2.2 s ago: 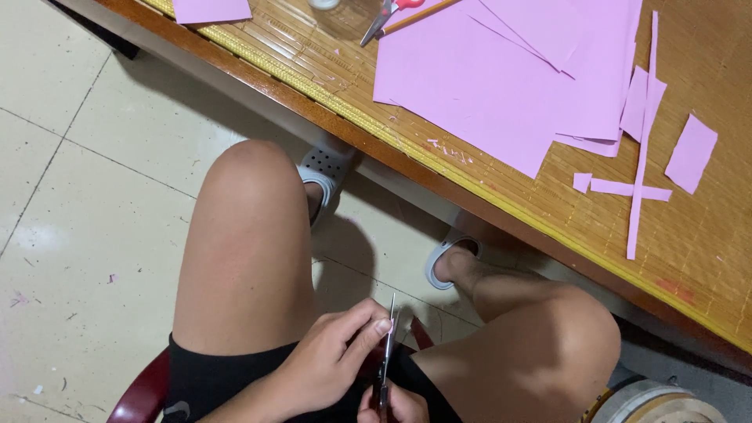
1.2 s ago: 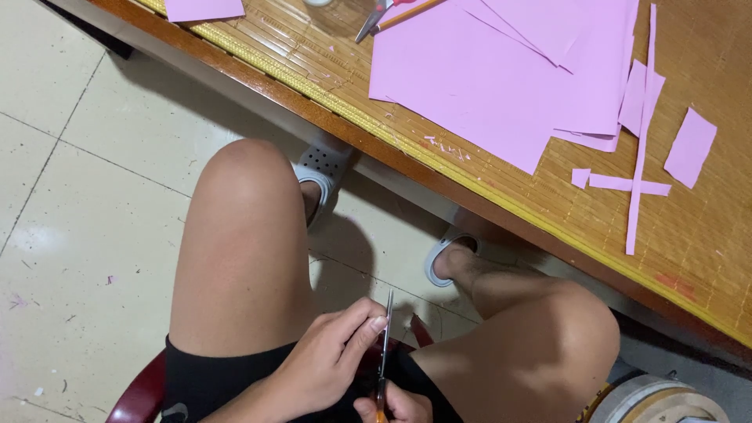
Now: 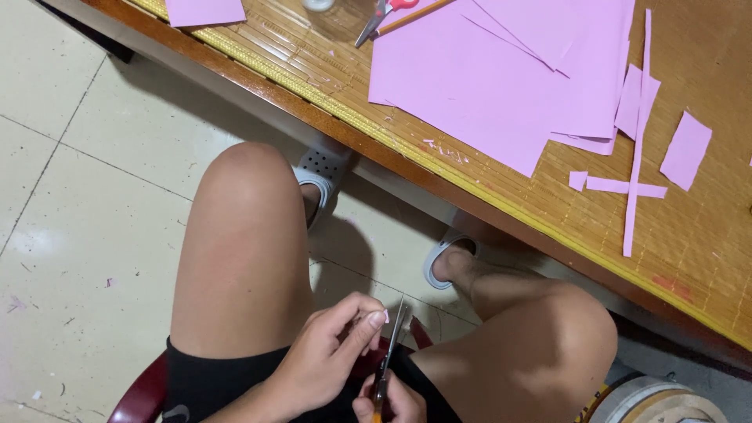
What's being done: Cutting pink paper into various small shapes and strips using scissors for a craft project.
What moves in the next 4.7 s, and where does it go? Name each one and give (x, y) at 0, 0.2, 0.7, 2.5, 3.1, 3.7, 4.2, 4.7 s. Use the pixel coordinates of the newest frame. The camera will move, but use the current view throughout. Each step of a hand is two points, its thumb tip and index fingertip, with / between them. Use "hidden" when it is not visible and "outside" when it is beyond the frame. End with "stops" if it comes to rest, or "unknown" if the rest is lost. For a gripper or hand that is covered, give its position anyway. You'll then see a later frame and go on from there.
orange-handled scissors: (384, 370) (380, 371) (377, 373) (387, 388) (388, 390) hidden hidden (443, 257)
tiny pink paper piece: (385, 316) (385, 314) (384, 316) (391, 336) (388, 339) hidden hidden hidden
left hand: (381, 318)/(383, 332) (380, 318)/(384, 330) (377, 319)/(379, 330) (388, 333)/(380, 352) (384, 337)/(376, 352) (360, 296)/(369, 298) (374, 307)/(396, 295) (430, 305)/(447, 256)
right hand: (357, 394)/(363, 403) (351, 395)/(363, 397) (348, 386)/(373, 410) (364, 412)/outside (364, 414)/outside unknown

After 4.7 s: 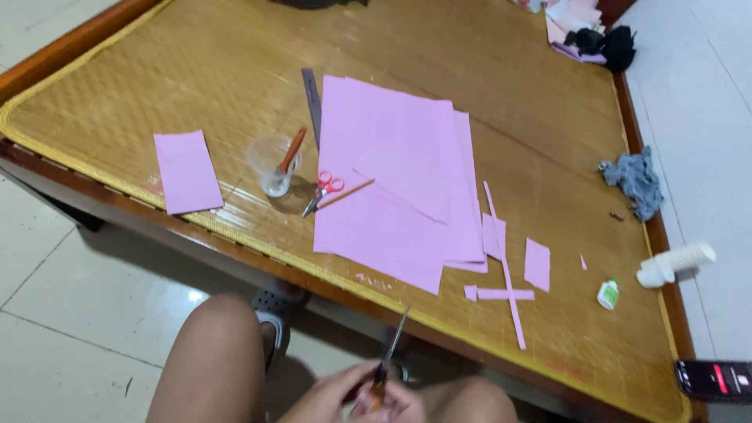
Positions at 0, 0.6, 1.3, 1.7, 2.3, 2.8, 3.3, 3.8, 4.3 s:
orange-handled scissors: (382, 370) (426, 256) (443, 245) stops
left hand: (372, 408)/(381, 364) (394, 292)/(379, 266) (381, 272)/(376, 247) (344, 278)/(355, 225) (334, 237)/(340, 219) (327, 236)/(339, 222) (332, 236)/(338, 231) (325, 235)/(336, 241) (324, 237)/(333, 242)
right hand: (373, 393)/(366, 390) (430, 271)/(429, 270) (439, 265)/(453, 259) (423, 261)/(428, 247) (419, 275)/(427, 259) (422, 273)/(428, 274) (425, 276)/(431, 276) (426, 277)/(413, 278) (425, 281)/(415, 282)

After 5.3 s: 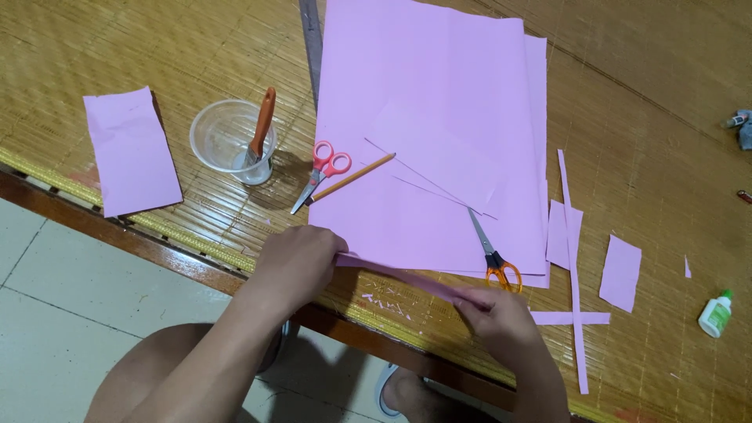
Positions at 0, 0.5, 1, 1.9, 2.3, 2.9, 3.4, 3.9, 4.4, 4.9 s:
long tapered pink paper piece: (405, 277) (395, 292) (389, 299) (412, 273) (416, 275) (451, 243) (443, 263) (439, 260) (432, 271) (443, 272)
left hand: (311, 260)/(330, 268) (310, 272)/(331, 275) (304, 276)/(327, 280) (328, 265)/(354, 265) (329, 256)/(351, 263) (335, 262)/(338, 241) (320, 234)/(322, 229) (348, 230)/(351, 227) (369, 216)/(367, 208) (349, 262)/(375, 258)
right hand: (456, 303)/(445, 291) (451, 324)/(439, 315) (445, 330)/(435, 322) (471, 303)/(462, 291) (470, 305)/(457, 294) (501, 293)/(495, 278) (491, 298)/(486, 283) (492, 291)/(481, 274) (495, 294)/(480, 273) (494, 299)/(481, 277)

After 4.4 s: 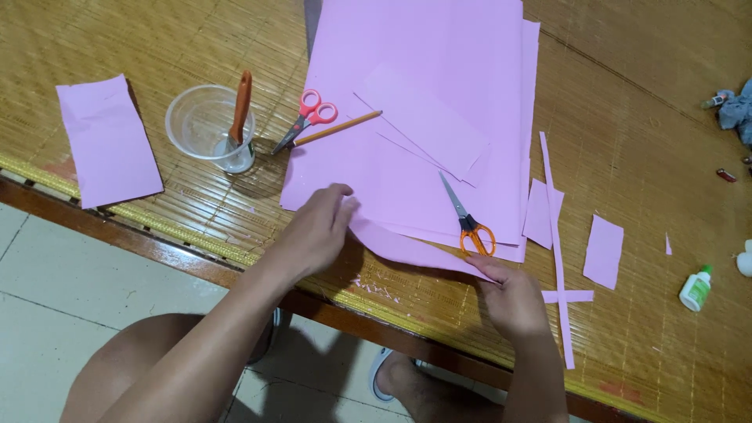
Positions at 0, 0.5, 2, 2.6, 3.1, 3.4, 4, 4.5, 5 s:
long tapered pink paper piece: (415, 251) (425, 254) (408, 264) (421, 255) (409, 274) (430, 258) (424, 262) (404, 274) (387, 269)
left hand: (353, 201)/(352, 193) (335, 248)/(361, 244) (319, 253)/(351, 254) (322, 247)/(356, 240) (330, 264)/(348, 266) (338, 249)/(361, 250) (332, 252)/(350, 250) (320, 259)/(340, 259) (305, 256)/(322, 258)
right hand: (481, 276)/(467, 256) (480, 281)/(468, 260) (465, 295)/(451, 282) (478, 287)/(467, 263) (468, 310)/(457, 301) (487, 287)/(474, 265) (478, 293)/(460, 284) (463, 301)/(448, 294) (452, 298)/(436, 289)

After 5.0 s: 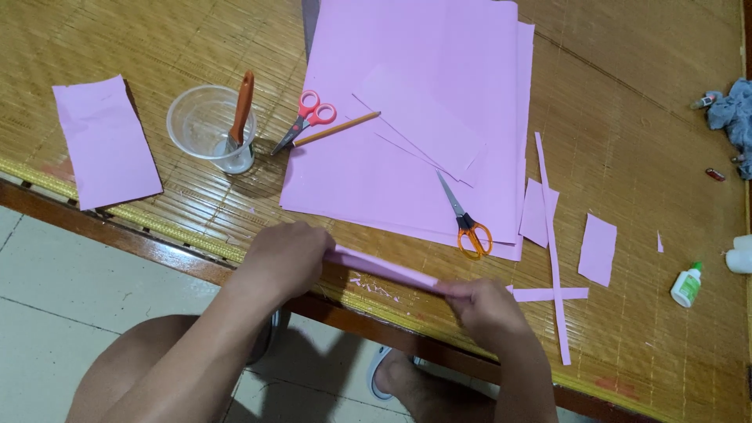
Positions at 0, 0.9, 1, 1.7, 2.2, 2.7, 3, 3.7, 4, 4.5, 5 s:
long tapered pink paper piece: (385, 268) (387, 285) (395, 277) (400, 255) (399, 253) (400, 255) (399, 255) (400, 256) (394, 267) (394, 262) (385, 277)
left hand: (305, 256)/(321, 258) (301, 260)/(333, 265) (300, 255)/(338, 257) (325, 232)/(334, 237) (315, 239)/(332, 239) (314, 241)/(331, 241) (313, 243)/(327, 244) (312, 240)/(329, 243) (308, 252)/(326, 252) (306, 247)/(323, 253) (306, 264)/(315, 266)
right hand: (450, 296)/(434, 288) (455, 320)/(431, 310) (454, 307)/(436, 314) (462, 292)/(453, 283) (457, 288)/(450, 285) (460, 293)/(462, 304) (455, 293)/(459, 305) (457, 291)/(454, 291) (456, 300)/(456, 305) (456, 294)/(450, 284) (451, 313)/(442, 307)

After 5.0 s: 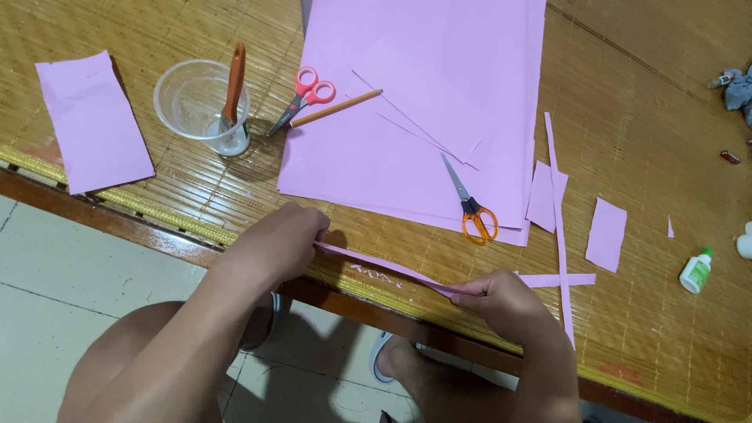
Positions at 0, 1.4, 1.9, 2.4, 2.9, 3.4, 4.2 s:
long tapered pink paper piece: (388, 266) (468, 249) (461, 233) (410, 200) (409, 200) (455, 202) (477, 185)
left hand: (306, 252)/(315, 254) (364, 268)/(385, 268) (349, 263)/(366, 270) (348, 181)/(361, 161) (367, 177)/(382, 158) (403, 204)/(405, 169) (401, 232)/(411, 233)
right hand: (457, 303)/(446, 297) (536, 272)/(528, 259) (511, 268)/(507, 260) (442, 267)/(446, 283) (427, 258)/(435, 275) (420, 262)/(420, 258) (425, 262)/(432, 271)

